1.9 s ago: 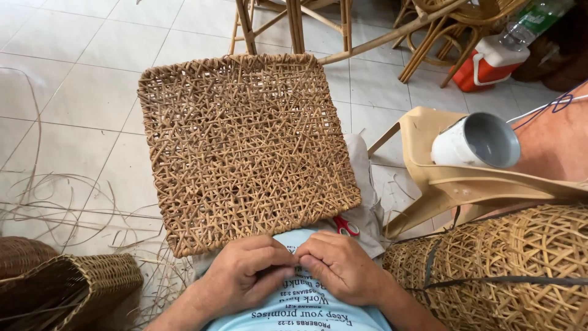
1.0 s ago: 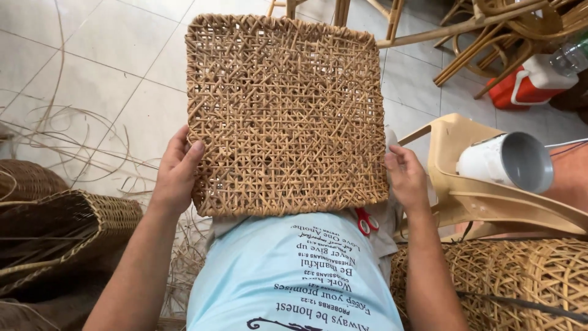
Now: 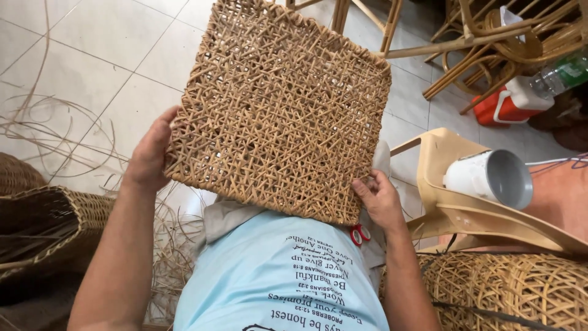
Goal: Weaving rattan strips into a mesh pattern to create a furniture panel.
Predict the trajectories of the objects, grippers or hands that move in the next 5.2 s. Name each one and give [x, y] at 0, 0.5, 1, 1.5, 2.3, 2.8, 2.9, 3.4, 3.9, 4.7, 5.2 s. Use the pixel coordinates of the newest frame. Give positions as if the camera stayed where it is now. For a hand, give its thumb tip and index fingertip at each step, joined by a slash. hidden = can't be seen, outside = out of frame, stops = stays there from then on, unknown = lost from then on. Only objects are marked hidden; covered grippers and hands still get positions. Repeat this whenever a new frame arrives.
square woven rattan panel: [280, 112] [285, 116] [284, 120] [297, 115] [284, 135] [287, 129] [286, 128] [287, 124] [278, 120] [304, 112] [295, 95]
long thin rattan strip: hidden hidden [402, 137] [430, 154] [405, 160] [399, 161] [398, 161] [394, 162] [384, 155] [402, 129] [391, 115]
left hand: [166, 119]/[184, 107] [224, 196]/[228, 171] [225, 191]/[229, 177] [202, 169]/[214, 151] [194, 188]/[208, 167] [200, 187]/[212, 168] [202, 185]/[214, 167] [225, 203]/[232, 192] [153, 116]/[165, 111] [250, 117]/[217, 79] [343, 125]/[356, 96]
right hand: [355, 181]/[363, 176] [367, 176]/[386, 161] [375, 129]/[381, 129] [402, 143]/[410, 135] [382, 160]/[388, 135] [372, 171]/[374, 147] [371, 173]/[370, 149] [374, 166]/[378, 143] [367, 162]/[366, 137] [389, 141]/[390, 125] [392, 112]/[384, 119]

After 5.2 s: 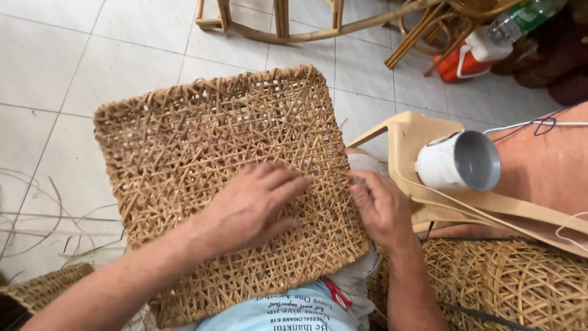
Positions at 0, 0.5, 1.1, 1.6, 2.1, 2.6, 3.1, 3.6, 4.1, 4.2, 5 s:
long thin rattan strip: [358, 180] [316, 214] [346, 221] [359, 227] [393, 188] [387, 185] [372, 164] [373, 148] [371, 142] [372, 143] [371, 149]
left hand: [299, 223]/[308, 176] [310, 224]/[312, 220] [315, 220]/[319, 220] [318, 225]/[319, 221] [290, 177]/[291, 161] [306, 171]/[306, 148] [304, 173]/[303, 152] [305, 174]/[304, 153] [303, 173]/[304, 154] [306, 172]/[307, 150] [314, 152]/[308, 150]
right hand: [358, 189]/[351, 174] [316, 221]/[320, 231] [335, 229]/[324, 214] [336, 229]/[332, 220] [366, 169]/[366, 168] [351, 161]/[351, 155] [345, 157]/[342, 159] [340, 153]/[340, 156] [344, 149]/[347, 144] [341, 150]/[344, 145] [337, 154]/[343, 149]

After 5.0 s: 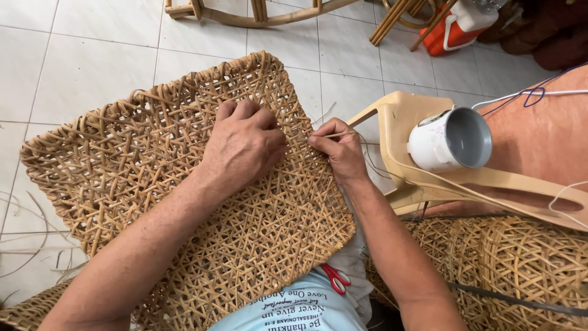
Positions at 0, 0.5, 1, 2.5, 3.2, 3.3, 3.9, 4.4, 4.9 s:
square woven rattan panel: [198, 191] [200, 189] [201, 183] [197, 179] [212, 170] [214, 169] [219, 186] [220, 194] [219, 196]
long thin rattan strip: [340, 134] [338, 136] [329, 131] [339, 142] [333, 149] [328, 148] [297, 143] [274, 137] [247, 130]
left hand: [280, 144]/[274, 143] [273, 142]/[269, 139] [247, 134]/[237, 128] [258, 147]/[250, 143] [253, 144]/[242, 147] [245, 142]/[235, 145] [124, 94]/[110, 111] [17, 52]/[15, 82] outside
right hand: [306, 143]/[313, 137] [303, 143]/[310, 137] [313, 134]/[312, 128] [316, 141]/[313, 138] [317, 153]/[321, 143] [315, 155]/[326, 138] [315, 158]/[322, 139] [309, 155]/[314, 137] [314, 164]/[312, 135]

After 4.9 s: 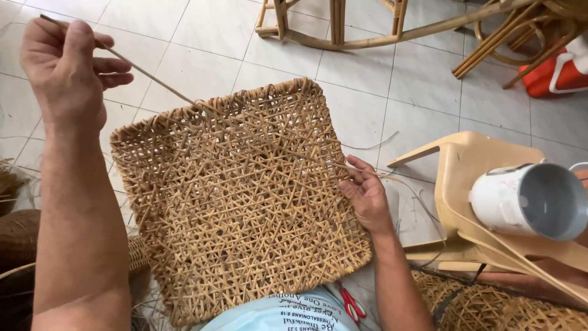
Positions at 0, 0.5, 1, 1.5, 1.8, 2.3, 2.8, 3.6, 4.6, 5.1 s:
square woven rattan panel: [242, 200] [247, 198] [245, 199] [246, 198] [246, 198] [243, 200] [237, 197] [226, 188] stops
long thin rattan strip: [280, 143] [288, 148] [278, 149] [277, 147] [267, 149] [269, 139] [270, 142] [222, 148] [334, 192] [327, 191]
left hand: [79, 21]/[74, 29] [90, 24]/[94, 30] [200, 114]/[202, 100] [182, 98]/[175, 101] [160, 101]/[156, 113] [160, 84]/[154, 94] [96, 58]/[108, 78] [201, 204]/[224, 204] [315, 117]/[327, 98] [252, 120]/[288, 108]
right hand: [340, 187]/[347, 156] [341, 187]/[350, 168] [340, 190]/[346, 175] [342, 191]/[351, 171] [337, 193]/[355, 173] [333, 192]/[350, 166] [331, 194]/[350, 169] [282, 166]/[259, 124] [328, 126]/[325, 117] [344, 131]/[343, 124]

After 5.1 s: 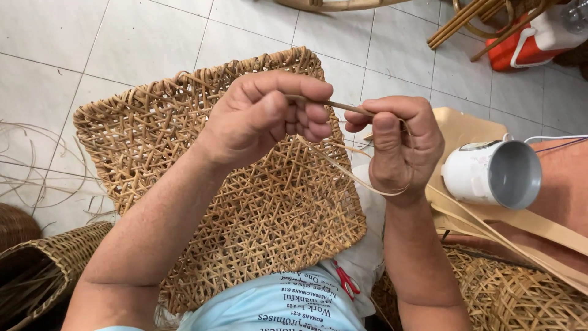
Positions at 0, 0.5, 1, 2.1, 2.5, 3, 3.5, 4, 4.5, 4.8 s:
long thin rattan strip: [360, 182] [362, 192] [386, 209] [371, 191] [369, 190] [365, 208] [355, 201] [352, 196] [348, 201] [346, 194]
left hand: [283, 102]/[321, 88] [323, 131]/[337, 83] [325, 220]/[333, 175] [331, 220]/[343, 183] [326, 221]/[338, 182] [313, 203]/[324, 169] [287, 172]/[304, 148] [277, 150]/[284, 138] [279, 148]/[273, 141] [279, 142]/[284, 135]
right hand: [380, 117]/[373, 108] [360, 127]/[364, 113] [352, 138]/[354, 132] [319, 141]/[319, 137] [318, 139]/[312, 129] [323, 147]/[322, 136] [327, 141]/[324, 139] stops

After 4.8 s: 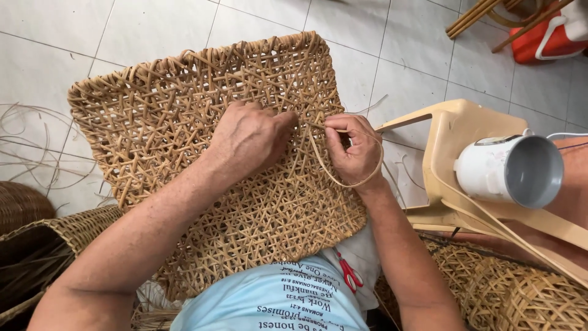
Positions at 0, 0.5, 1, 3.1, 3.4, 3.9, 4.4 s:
long thin rattan strip: [347, 186] [346, 191] [330, 184] [189, 46] [237, 80] [238, 74] [201, 63]
left hand: [280, 130]/[286, 123] [283, 135]/[294, 115] [281, 121]/[285, 101] outside [262, 99]/[265, 47] [221, 34]/[204, 81] outside/[144, 31]
right hand: [327, 129]/[325, 126] [324, 127]/[321, 122] [316, 126]/[314, 120] [308, 127]/[309, 125] [311, 123]/[316, 127] [307, 125]/[326, 89] [306, 121]/[325, 90]

